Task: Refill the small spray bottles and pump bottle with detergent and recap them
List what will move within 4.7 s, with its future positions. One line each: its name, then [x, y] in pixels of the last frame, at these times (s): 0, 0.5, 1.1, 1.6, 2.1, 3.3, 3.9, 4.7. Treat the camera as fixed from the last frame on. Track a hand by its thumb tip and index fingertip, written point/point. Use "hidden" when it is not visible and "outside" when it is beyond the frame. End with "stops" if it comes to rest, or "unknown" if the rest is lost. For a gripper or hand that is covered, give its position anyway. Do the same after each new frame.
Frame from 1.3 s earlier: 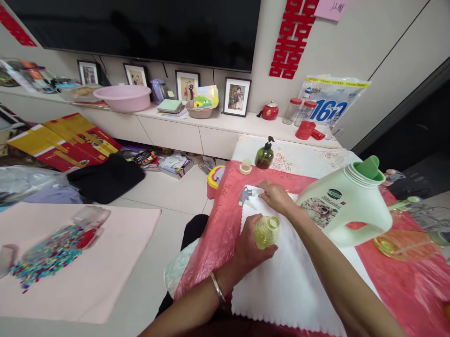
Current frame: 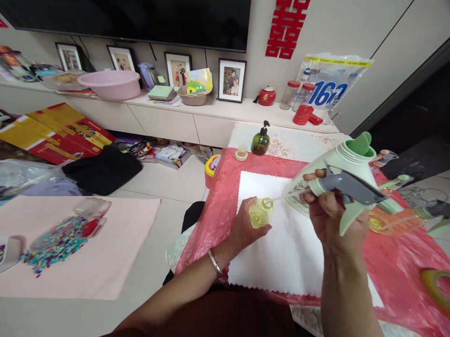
grey trigger spray head: [346, 190] [286, 199] [273, 202] [274, 202] [270, 203] [269, 203] [266, 204] [268, 196]
left hand: [270, 227]/[255, 199] [271, 227]/[256, 200] [270, 224]/[264, 206] [272, 218]/[265, 204] unknown
right hand: [319, 191]/[318, 177] [278, 201]/[275, 189] [270, 206]/[264, 194] [269, 207]/[264, 196] [267, 207]/[264, 195] [265, 206]/[267, 199] [266, 213]/[266, 198] [268, 208]/[266, 197]

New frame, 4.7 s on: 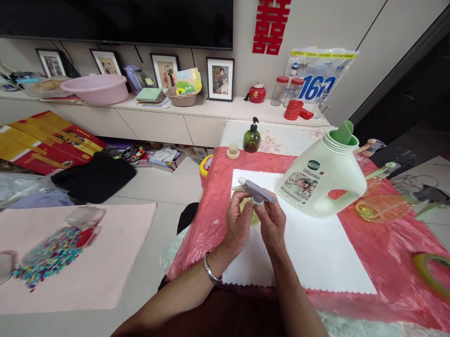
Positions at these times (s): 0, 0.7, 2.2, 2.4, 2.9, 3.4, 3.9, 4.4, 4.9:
left hand: [252, 199]/[252, 197] [261, 205]/[254, 196] [254, 200]/[253, 197] [253, 200]/[253, 197] [252, 200]/[254, 197] [259, 205]/[252, 196] [257, 202]/[253, 197] [256, 203]/[251, 198] [240, 209]/[239, 201]
right hand: [257, 204]/[257, 193] [252, 206]/[259, 197] [257, 205]/[257, 195] [256, 205]/[258, 196] [254, 206]/[259, 195] [264, 204]/[255, 192] [261, 204]/[255, 196] [261, 204]/[254, 196] [246, 222]/[259, 195]

